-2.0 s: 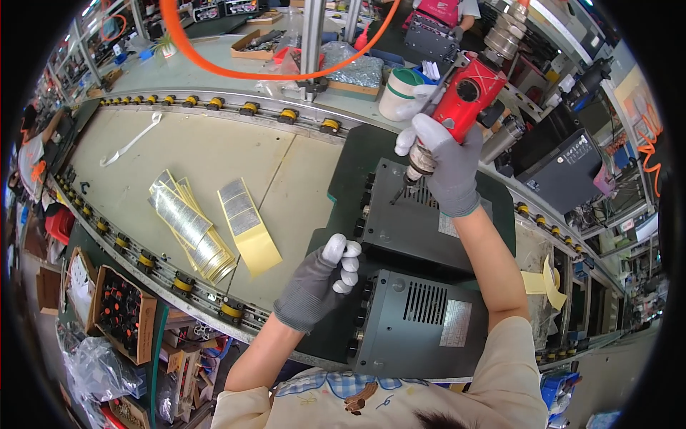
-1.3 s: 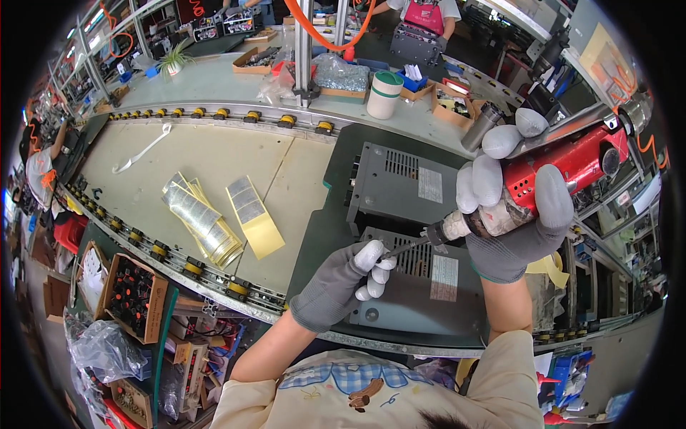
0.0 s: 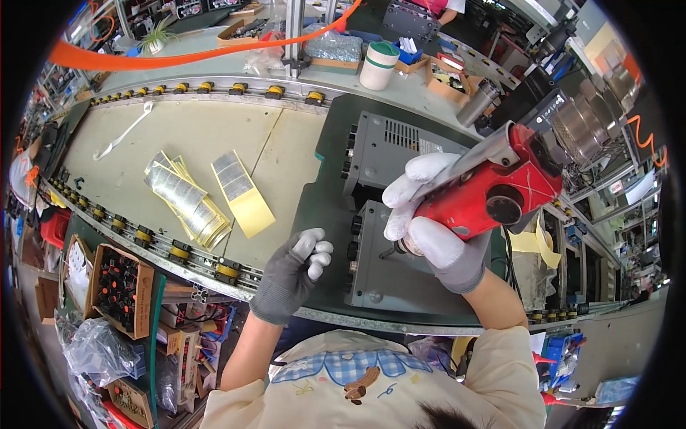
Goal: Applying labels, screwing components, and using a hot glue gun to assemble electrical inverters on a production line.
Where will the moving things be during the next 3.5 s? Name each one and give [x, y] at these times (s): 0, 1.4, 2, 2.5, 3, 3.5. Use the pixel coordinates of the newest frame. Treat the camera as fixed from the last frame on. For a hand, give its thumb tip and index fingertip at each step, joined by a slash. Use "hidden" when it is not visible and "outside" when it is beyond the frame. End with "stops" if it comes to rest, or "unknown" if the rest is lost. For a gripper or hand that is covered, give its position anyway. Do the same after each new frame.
red pneumatic screwdriver: [488, 191] [621, 279] [620, 271] [592, 255] [578, 247] [577, 253]
left hand: [306, 235]/[320, 232] [391, 248]/[410, 253] [462, 259]/[456, 283] [444, 221]/[452, 236] [442, 223]/[451, 235] [438, 226]/[449, 235]
right hand: [410, 222]/[413, 160] [631, 288]/[637, 201] [605, 294]/[615, 231] [569, 262]/[574, 227] [527, 253]/[547, 223] [520, 261]/[545, 234]

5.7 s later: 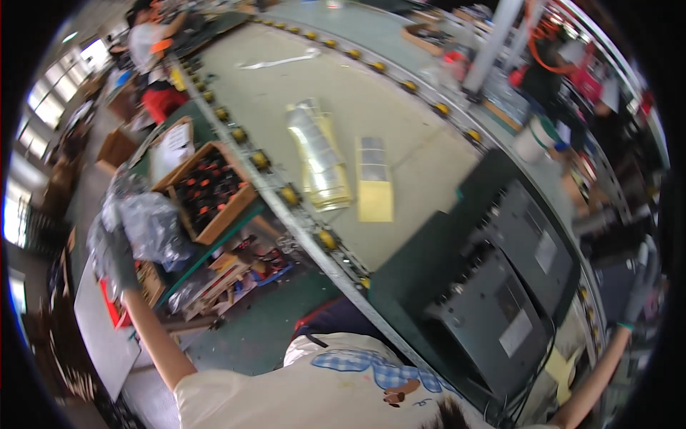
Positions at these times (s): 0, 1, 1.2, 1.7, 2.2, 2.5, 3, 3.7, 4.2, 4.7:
dark gray inverter: [527, 241] [540, 250] [531, 254] stops
dark gray inverter: [488, 322] [488, 322] [488, 322] [482, 346] [480, 332] stops
blue hot glue gun: hidden hidden hidden outside outside outside outside [574, 398] [572, 390] [570, 381]
left hand: [117, 210]/[104, 209] [520, 185]/[531, 200] [504, 199]/[506, 194] [464, 306]/[468, 269] [395, 313]/[413, 249] [490, 306]/[510, 289] [517, 326]/[534, 323] [577, 383]/[581, 368] [496, 320]/[508, 322] [479, 335]/[486, 329]
right hand: [634, 275]/[639, 267] [576, 302]/[572, 272] [575, 321]/[564, 293] [533, 379]/[530, 355] [512, 394]/[513, 380] outside outside [540, 395]/[563, 390] [540, 404]/[561, 385] [534, 402]/[560, 382]

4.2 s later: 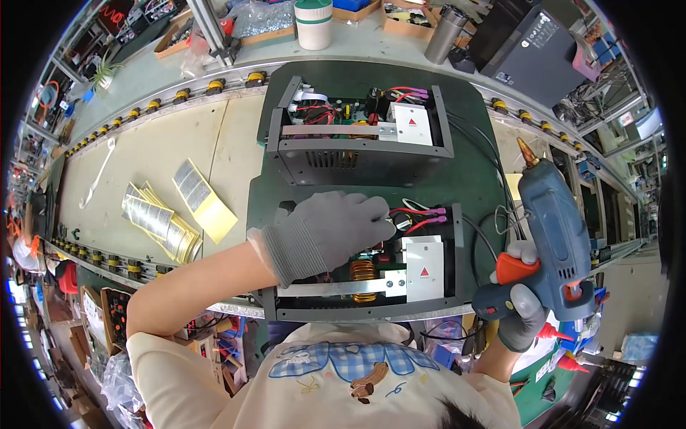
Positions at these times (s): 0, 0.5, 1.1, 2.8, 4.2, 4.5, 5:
blue hot glue gun: [552, 241] [537, 238] [529, 252] [412, 269] [520, 152] [504, 144] [513, 145]
left hand: [365, 237]/[382, 228] [373, 259]/[377, 246] [356, 252]/[369, 241] [352, 240]/[351, 231] [358, 99]/[358, 94] [357, 112]/[363, 106] [349, 118]/[360, 107]
right hand: [514, 293]/[534, 236] [501, 298]/[524, 239] [496, 310]/[514, 256] [420, 308]/[438, 296] [535, 200]/[515, 161] [523, 188]/[504, 152] [528, 193]/[508, 155]

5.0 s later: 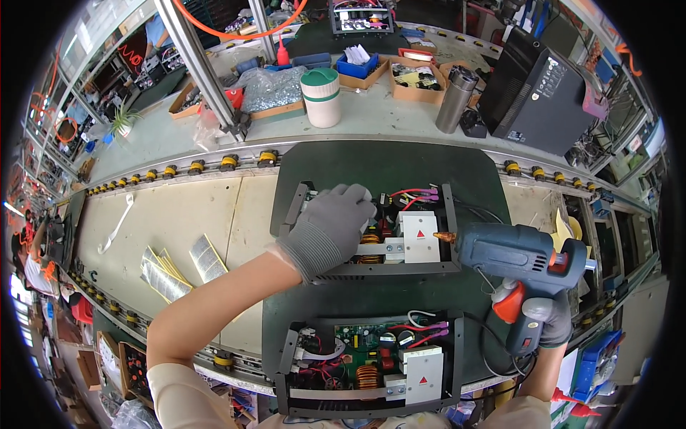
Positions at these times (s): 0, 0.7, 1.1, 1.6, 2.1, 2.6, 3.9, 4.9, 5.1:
blue hot glue gun: [520, 261] [518, 258] [519, 258] [528, 261] [528, 264] [482, 229] [413, 206] outside [561, 408]
left hand: [357, 225]/[368, 211] [372, 240]/[371, 216] [391, 256]/[382, 223] [375, 231]/[371, 219] [382, 231]/[387, 224] [357, 205]/[360, 197] [223, 300]/[224, 286] [537, 378]/[521, 364] [401, 294]/[407, 265]
right hand: [528, 311]/[516, 261] [526, 308]/[515, 259] [525, 311]/[514, 262] [532, 312]/[523, 263] [531, 315]/[523, 263] [484, 282]/[483, 231] [436, 254]/[449, 229] outside [553, 411]/[561, 409]

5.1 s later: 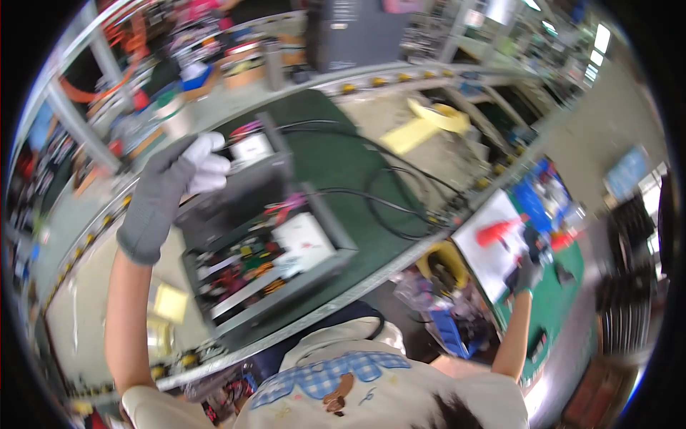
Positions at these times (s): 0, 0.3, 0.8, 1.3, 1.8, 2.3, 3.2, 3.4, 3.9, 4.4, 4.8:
dark gray inverter: [236, 177] [236, 177] [229, 184] [229, 172] [184, 218] stops
dark gray inverter: [268, 266] [268, 266] [268, 266] [268, 266] [268, 266] [291, 243] [241, 272] [210, 288] [207, 304] stops
blue hot glue gun: [533, 247] [536, 245] [513, 239] hidden hidden hidden hidden hidden hidden hidden hidden
dark green conveyor pallet: [305, 188] [305, 188] [305, 188] [305, 188] [305, 188] [305, 188] [230, 244] [224, 248] [222, 246] [241, 238] [241, 238]
left hand: [199, 144]/[217, 145] [129, 196]/[143, 203] [166, 198]/[197, 207] [165, 190]/[182, 183] [186, 271]/[204, 271] [207, 302]/[200, 262] [174, 302]/[168, 284] [150, 319]/[151, 301] [115, 292]/[112, 289] [84, 285]/[79, 283] [86, 280]/[83, 281]
right hand: [527, 254]/[536, 248] [528, 249]/[534, 250] [357, 131]/[338, 153] [289, 106]/[270, 115] [337, 175]/[343, 204] [377, 176]/[354, 176] [320, 207]/[301, 207] [264, 236]/[256, 237] [231, 171]/[227, 156] [178, 178]/[190, 166] [183, 176]/[203, 170]

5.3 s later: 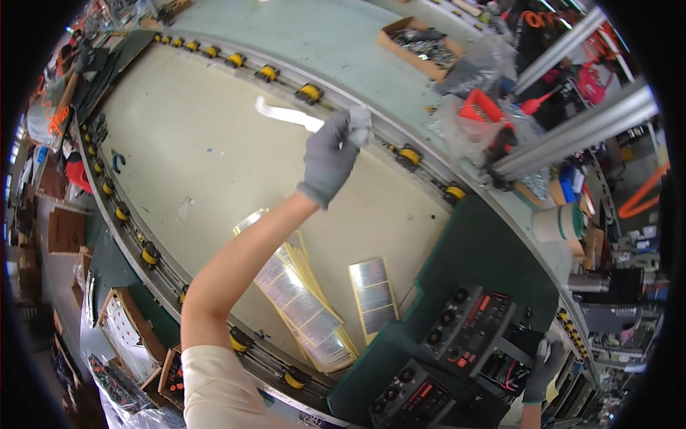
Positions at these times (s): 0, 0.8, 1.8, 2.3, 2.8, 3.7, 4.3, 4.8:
white barcode label strip: [309, 121] hidden [540, 419] [537, 360] [509, 360] [509, 361] [500, 427] [486, 422]

